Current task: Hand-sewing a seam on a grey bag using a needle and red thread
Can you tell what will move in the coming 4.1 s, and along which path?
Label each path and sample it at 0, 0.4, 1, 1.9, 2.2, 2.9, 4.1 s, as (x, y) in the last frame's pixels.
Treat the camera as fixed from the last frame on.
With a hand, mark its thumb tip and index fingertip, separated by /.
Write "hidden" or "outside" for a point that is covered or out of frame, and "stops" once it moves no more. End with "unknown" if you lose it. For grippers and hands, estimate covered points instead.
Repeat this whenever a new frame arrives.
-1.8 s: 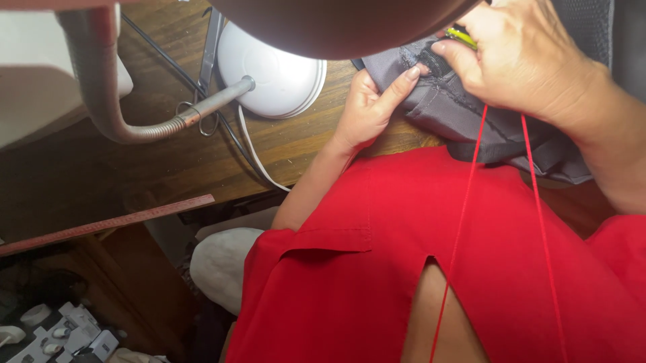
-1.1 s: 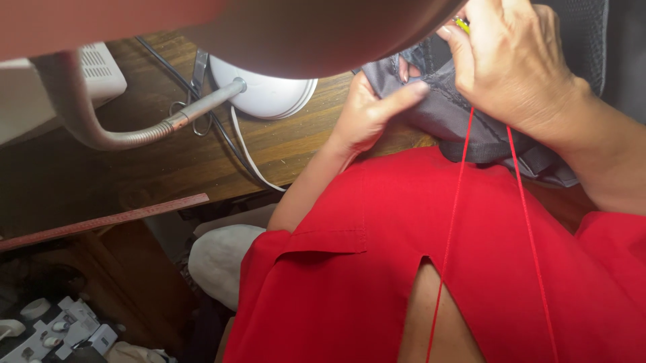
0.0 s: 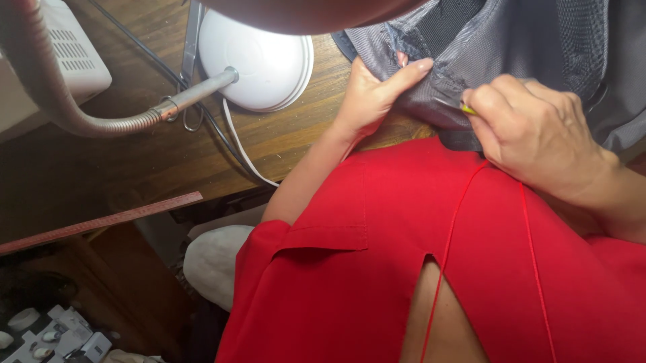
grey fabric bag: (515, 45) (519, 43) (545, 32) (540, 19) (536, 11) (544, 34) (566, 24)
yellow-green thread snips: (464, 107) (470, 84) (466, 77) (459, 87) (448, 83) (424, 73) (469, 2)
left hand: (427, 65)/(399, 73) (425, 69)/(402, 66) (425, 65)/(405, 62) (393, 64)/(405, 41) (338, 57)/(360, 42) (399, 28)/(396, 5) (412, 29)/(396, 15)
right hand: (472, 107)/(473, 100) (467, 92)/(476, 81) (466, 86)/(482, 77) (459, 95)/(464, 90) (436, 99)/(434, 79) (386, 73)/(416, 40) (436, 10)/(468, 28)

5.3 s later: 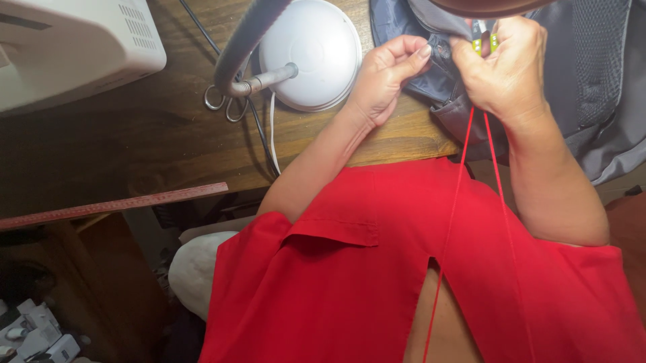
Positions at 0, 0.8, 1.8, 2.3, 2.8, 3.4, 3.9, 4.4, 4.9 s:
grey fabric bag: (560, 71) (534, 74) (547, 77) (549, 73) (548, 75) (542, 67) (544, 76) (541, 80) (540, 87)
yellow-green thread snips: (483, 40) (450, 93) (480, 84) (479, 89) (476, 80) (491, 106) (481, 117) (469, 136) (482, 150)
left hand: (429, 55)/(427, 51) (432, 70)/(426, 52) (426, 73)/(430, 59) (424, 74)/(429, 61) (426, 78)/(432, 57) (429, 80)/(436, 58) (440, 82)/(450, 59) (461, 79)/(476, 55) (417, 123)/(435, 102)
right hand: (458, 35)/(485, 58) (433, 87)/(441, 82) (443, 76)/(451, 62) (468, 72)/(456, 69) (445, 61)/(455, 70) (462, 84)/(469, 93) (439, 114)/(463, 78) (449, 109)/(451, 108) (457, 124)/(462, 117)

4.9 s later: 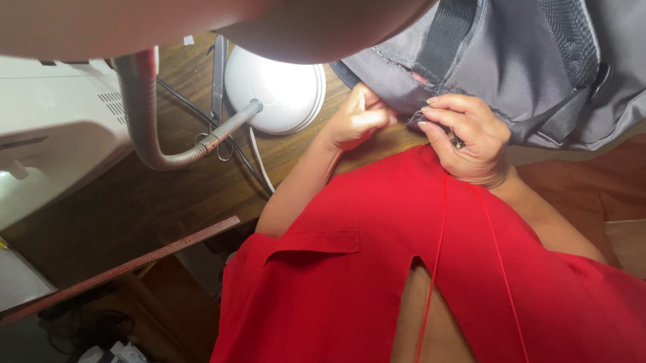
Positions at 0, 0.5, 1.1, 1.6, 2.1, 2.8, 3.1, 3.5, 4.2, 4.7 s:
grey fabric bag: (505, 55) (498, 60) (531, 55) (526, 54) (499, 59) (494, 57) (501, 50) (494, 51) (480, 61) (467, 69)
yellow-green thread snips: (455, 139) (462, 142) (447, 50) (446, 47) (472, 119) (459, 98) (449, 93) (447, 93) (442, 96) (440, 95)
left hand: (394, 120)/(405, 95) (416, 88)/(411, 72) (411, 89)/(415, 75) (407, 85)/(388, 109) (415, 88)/(411, 89) (416, 92)/(421, 89) (417, 94)/(422, 90) (418, 97)/(420, 96) stops
right hand: (424, 118)/(426, 111) (426, 118)/(425, 118) (422, 46)/(426, 41) (406, 48)/(417, 43) (457, 132)/(456, 100) (455, 105)/(464, 98) (457, 89)/(473, 94) (452, 89)/(460, 118) (446, 95)/(463, 118) (445, 93)/(462, 120)

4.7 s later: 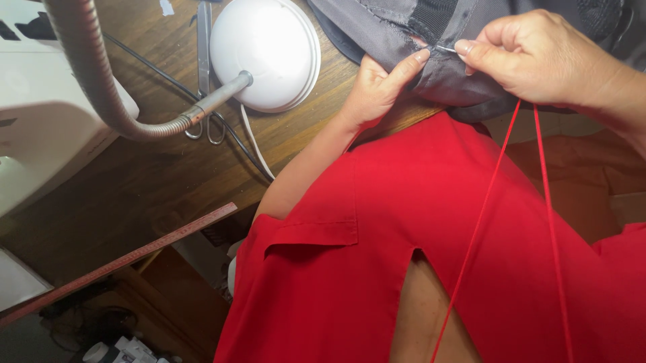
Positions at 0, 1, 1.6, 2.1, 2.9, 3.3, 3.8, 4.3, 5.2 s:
grey fabric bag: (485, 15) (474, 20) (478, 22) (478, 21) (472, 22) (477, 22) (479, 19) (482, 22) (485, 25)
yellow-green thread snips: (453, 50) (444, 56) (447, 57) (444, 56) (438, 53) (451, 56) (440, 54) (453, 55) (456, 62)
left hand: (424, 54)/(429, 49) (420, 59)/(423, 59) (423, 61)/(423, 56) (420, 61)/(420, 54) (421, 60)/(421, 58) (423, 64)/(422, 60) (425, 67)/(424, 60) (425, 67)/(422, 62) (438, 62)/(433, 59)
right hand: (460, 47)/(478, 77) (450, 51)/(477, 77) (451, 52)/(470, 82) (449, 49)/(465, 81) (442, 51)/(462, 83) (454, 52)/(470, 92) (444, 47)/(462, 86) (457, 50)/(475, 91) (460, 57)/(475, 95)

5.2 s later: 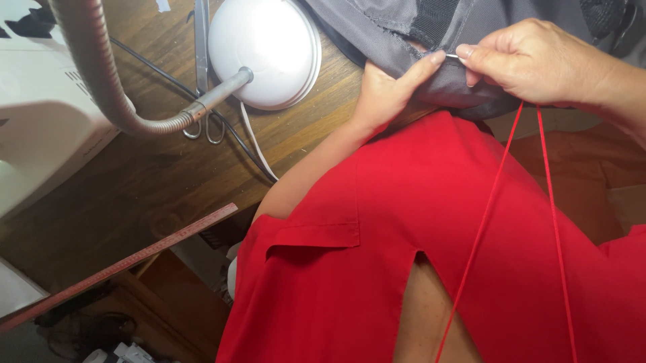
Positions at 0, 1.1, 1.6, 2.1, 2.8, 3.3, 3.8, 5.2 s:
grey fabric bag: (485, 18) (483, 27) (485, 27) (485, 25) (485, 27) (420, 19) (411, 9) (497, 18)
yellow-green thread snips: (455, 56) (450, 59) (455, 60) (455, 62) (455, 64) (442, 39) (457, 6) (473, 67)
left hand: (438, 57)/(432, 53) (428, 65)/(428, 59) (425, 74)/(420, 67) (431, 74)/(414, 77) (429, 78)/(414, 77) (427, 69)/(426, 57) (433, 61)/(406, 69) (437, 52)/(414, 62)
right hand: (460, 51)/(475, 90) (458, 55)/(486, 88) (460, 56)/(476, 95) (458, 56)/(474, 99) (462, 58)/(477, 98) (436, 56)/(448, 33) outside (491, 67)/(494, 99)

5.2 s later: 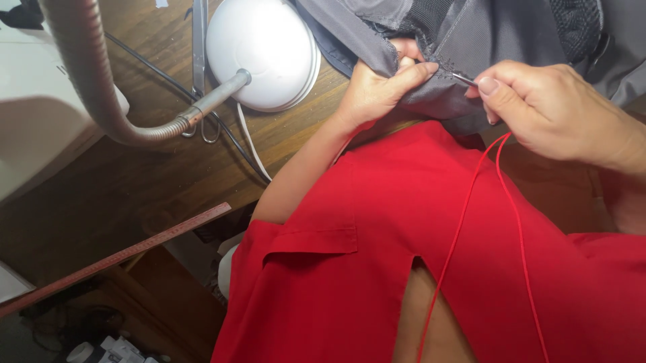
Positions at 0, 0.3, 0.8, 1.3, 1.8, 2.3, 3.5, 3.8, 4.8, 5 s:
grey fabric bag: (495, 35) (494, 34) (489, 31) (479, 37) (471, 51) (507, 21) (516, 29) (495, 43) (482, 43) (490, 43)
yellow-green thread snips: (469, 82) (463, 77) (456, 71) (475, 87) (463, 95) (450, 103) (462, 109) (482, 120) (450, 103) (455, 101)
left hand: (434, 64)/(411, 73) (434, 58)/(413, 82) (435, 50)/(416, 74) (430, 49)/(416, 76) (427, 60)/(400, 96) (423, 74)/(424, 70) (421, 89)/(429, 69) (426, 76)/(436, 64) (425, 77)/(420, 67) (428, 79)/(427, 70)
right hand: (486, 83)/(488, 114) (477, 74)/(471, 102) (469, 69)/(468, 97) (453, 79)/(478, 87) (452, 86)/(465, 103) (422, 104)/(440, 84) (437, 91)/(442, 96) (452, 97)/(470, 87) (417, 91)/(449, 78) (409, 90)/(446, 85)

